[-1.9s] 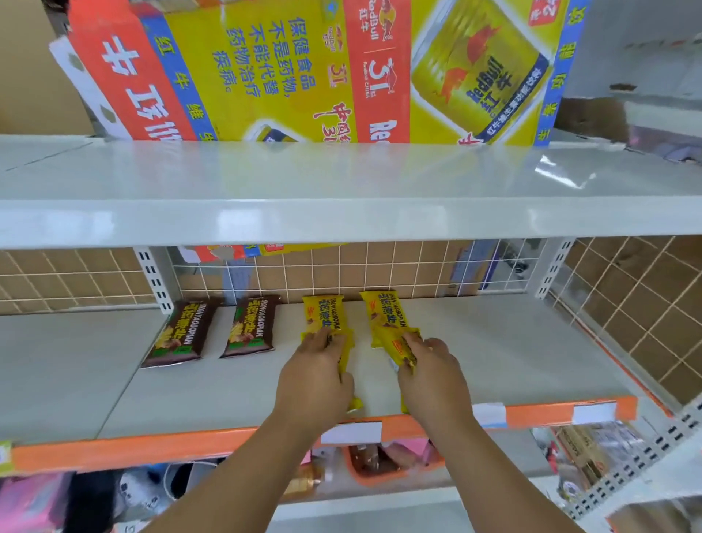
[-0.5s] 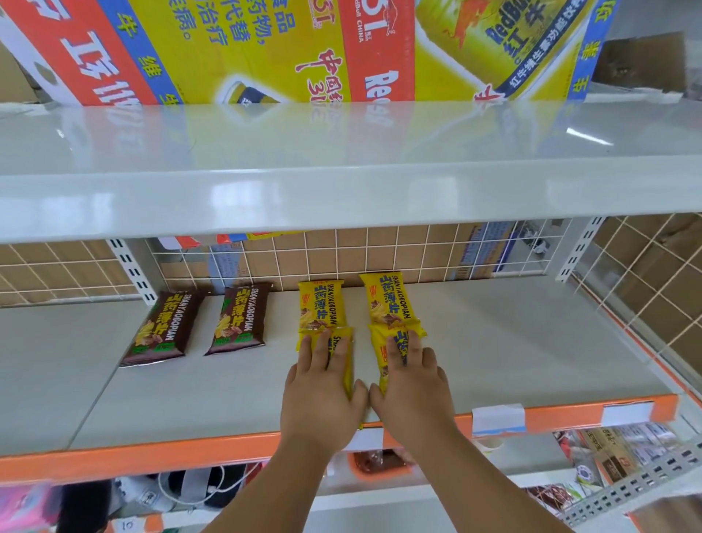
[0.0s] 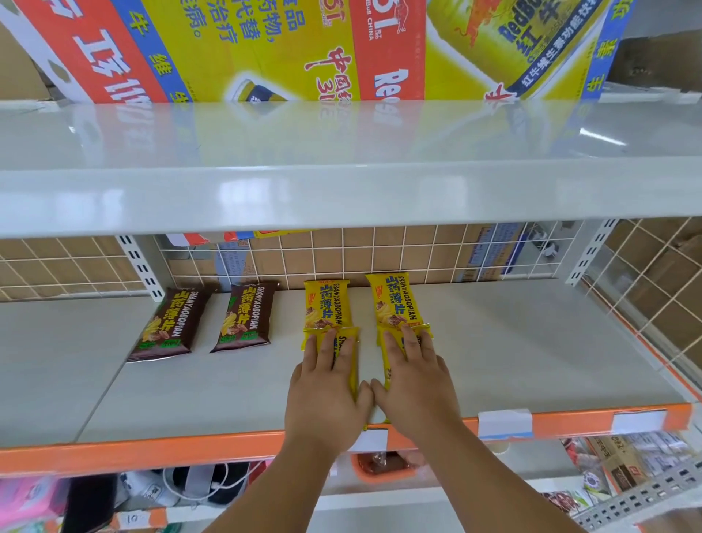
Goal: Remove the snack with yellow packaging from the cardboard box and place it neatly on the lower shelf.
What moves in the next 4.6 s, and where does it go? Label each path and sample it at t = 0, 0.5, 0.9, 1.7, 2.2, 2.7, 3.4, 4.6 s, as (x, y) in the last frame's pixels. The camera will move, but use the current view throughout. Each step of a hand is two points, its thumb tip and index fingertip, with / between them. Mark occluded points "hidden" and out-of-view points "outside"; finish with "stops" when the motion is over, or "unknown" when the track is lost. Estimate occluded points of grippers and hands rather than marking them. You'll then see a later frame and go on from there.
yellow snack packet: (332, 370) (332, 375) (338, 383) (338, 383) hidden hidden hidden hidden
yellow snack packet: (406, 364) (408, 366) (419, 374) (419, 374) hidden hidden hidden hidden
left hand: (366, 380)/(350, 333) (367, 393)/(347, 345) (372, 453)/(349, 403) unknown
right hand: (369, 376)/(388, 327) (371, 386)/(391, 335) (378, 437)/(395, 384) unknown

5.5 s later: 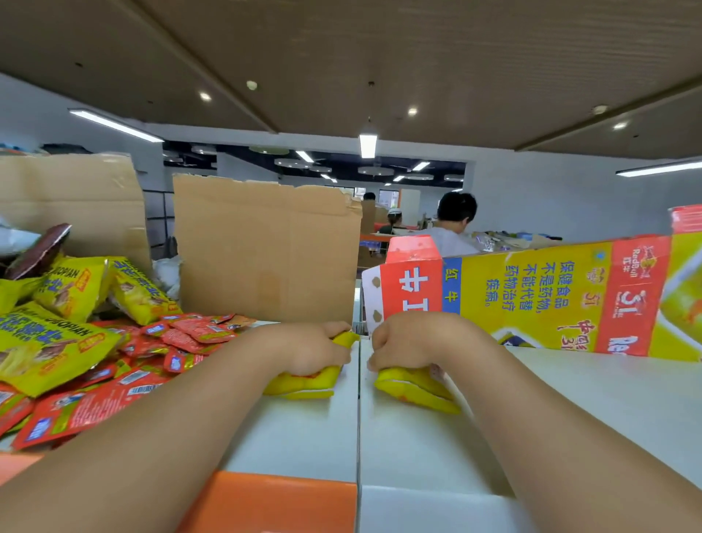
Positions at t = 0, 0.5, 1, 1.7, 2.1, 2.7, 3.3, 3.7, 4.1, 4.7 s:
yellow snack packet: (310, 370) (305, 372) (308, 372) (297, 368) (300, 366) (312, 372) (314, 370) (436, 362) outside outside
yellow snack packet: (417, 387) (400, 382) (415, 380) (395, 385) (397, 389) (408, 372) (426, 396) (611, 408) outside outside
left hand: (349, 353)/(351, 323) (337, 351)/(341, 335) (337, 353)/(341, 330) (328, 334)/(331, 325) (323, 312)/(336, 321) (334, 348)/(331, 339) (325, 367)/(330, 337) (466, 354)/(476, 303) outside outside
right hand: (370, 358)/(384, 357) (390, 320)/(396, 323) (367, 359)/(380, 331) (396, 350)/(381, 358) (380, 353)/(393, 360) (388, 354)/(382, 341) (398, 389)/(393, 345) (581, 393)/(551, 318) outside outside

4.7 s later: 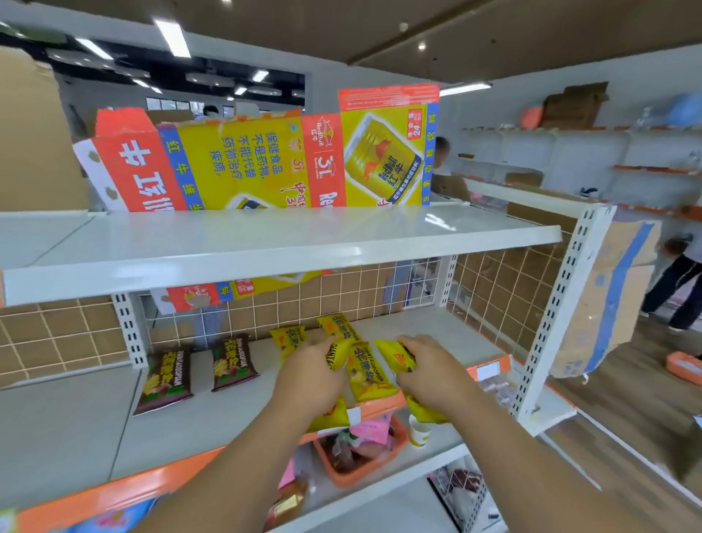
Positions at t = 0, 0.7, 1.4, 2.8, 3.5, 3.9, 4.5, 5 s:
yellow snack packet: (329, 385) (309, 369) (292, 339) stops
yellow snack packet: (411, 381) (359, 358) (331, 331) (342, 332) stops
left hand: (345, 368)/(341, 334) (315, 353)/(300, 332) (306, 331)/(293, 315) (314, 339)/(283, 324) outside unknown
right hand: (397, 379)/(395, 339) (350, 349)/(349, 329) (321, 330)/(326, 309) (310, 333)/(313, 311) outside/(20, 325) outside outside outside

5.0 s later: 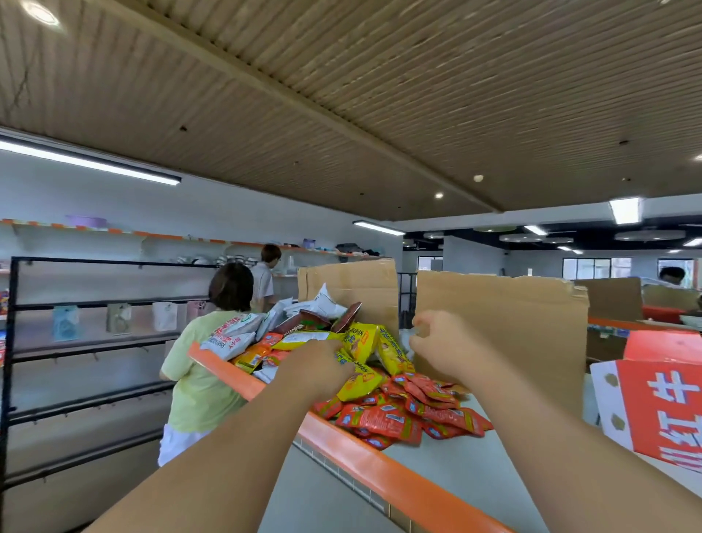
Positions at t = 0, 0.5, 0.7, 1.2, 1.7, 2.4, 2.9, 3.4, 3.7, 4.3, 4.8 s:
yellow snack packet: (358, 380) (371, 388) (372, 387) (394, 362) (495, 447) (532, 468) (529, 466) (546, 457) outside hidden hidden
yellow snack packet: (361, 342) (361, 342) (363, 338) (395, 310) (541, 385) (619, 483) (608, 501) (695, 528) outside hidden hidden
left hand: (350, 362)/(343, 343) (369, 370)/(365, 356) (369, 371)/(358, 368) (394, 364)/(397, 354) (511, 407)/(502, 404) (550, 456)/(544, 433) (549, 472)/(542, 441) (556, 472)/(578, 421) outside unknown
right hand: (414, 337)/(411, 321) (378, 334)/(382, 328) (365, 335)/(372, 335) (414, 305)/(408, 307) (573, 397)/(562, 388) (580, 441)/(591, 426) (574, 486)/(578, 430) (664, 499)/(649, 443) outside unknown

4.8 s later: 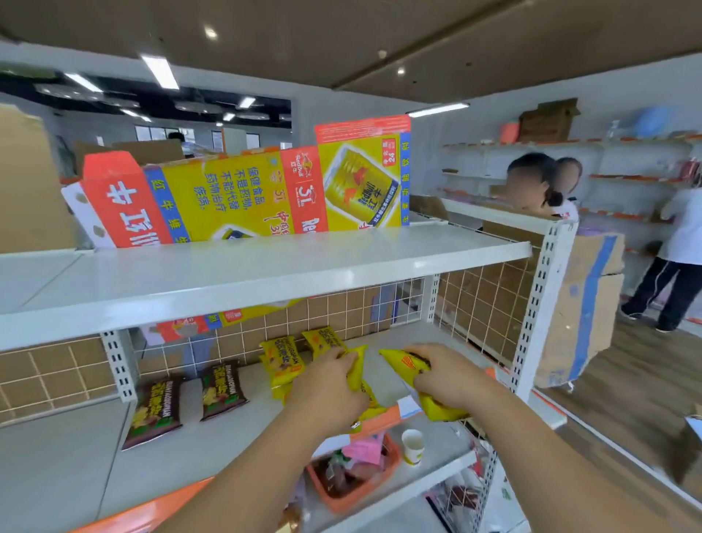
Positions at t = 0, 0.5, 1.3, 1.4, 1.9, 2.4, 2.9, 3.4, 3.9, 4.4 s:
yellow snack packet: (358, 388) (298, 404) (303, 404) (304, 402) (305, 402) (305, 400) (309, 407) (309, 407) hidden hidden
yellow snack packet: (423, 385) (349, 400) (347, 383) (347, 381) (349, 381) (349, 380) (358, 389) (358, 389) hidden hidden
left hand: (367, 392)/(363, 356) (314, 420)/(309, 385) (319, 403)/(303, 371) (320, 402)/(303, 369) (324, 407)/(309, 372) (325, 397)/(305, 369) (303, 396)/(277, 367) outside unknown
right hand: (422, 381)/(402, 365) (348, 408)/(340, 389) (333, 397)/(338, 362) (334, 394)/(339, 360) (334, 395)/(339, 360) (329, 391)/(338, 356) (310, 386)/(319, 351) (50, 479)/(76, 389) outside outside

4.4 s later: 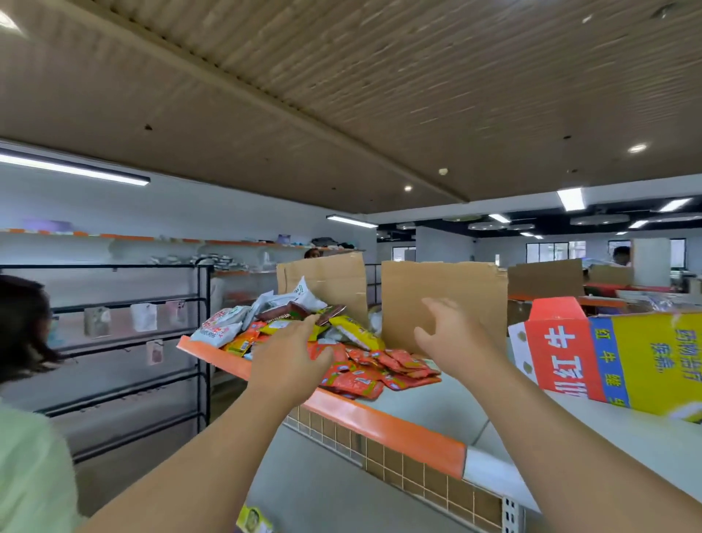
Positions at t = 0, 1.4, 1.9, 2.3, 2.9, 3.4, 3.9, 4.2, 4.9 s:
yellow snack packet: (287, 327) (300, 331) (302, 311) (307, 298) (432, 338) (461, 382) (459, 390) (458, 387) (495, 380)
yellow snack packet: (355, 333) (347, 331) (362, 338) (365, 305) (504, 327) (510, 404) (529, 413) (527, 414) (618, 433)
left hand: (328, 346)/(315, 314) (295, 335)/(288, 334) (303, 293)/(299, 299) (299, 274)/(299, 279) (420, 317)/(422, 318) (484, 385)/(479, 371) (464, 400)/(476, 367) (458, 398)/(472, 364) (490, 385)/(516, 343)
right hand: (417, 324)/(425, 294) (363, 328)/(355, 330) (378, 335)/(380, 328) (384, 295)/(378, 301) (517, 306)/(519, 318) (489, 395)/(484, 372) (520, 416)/(520, 382) (523, 416)/(524, 386) (626, 425)/(624, 402)

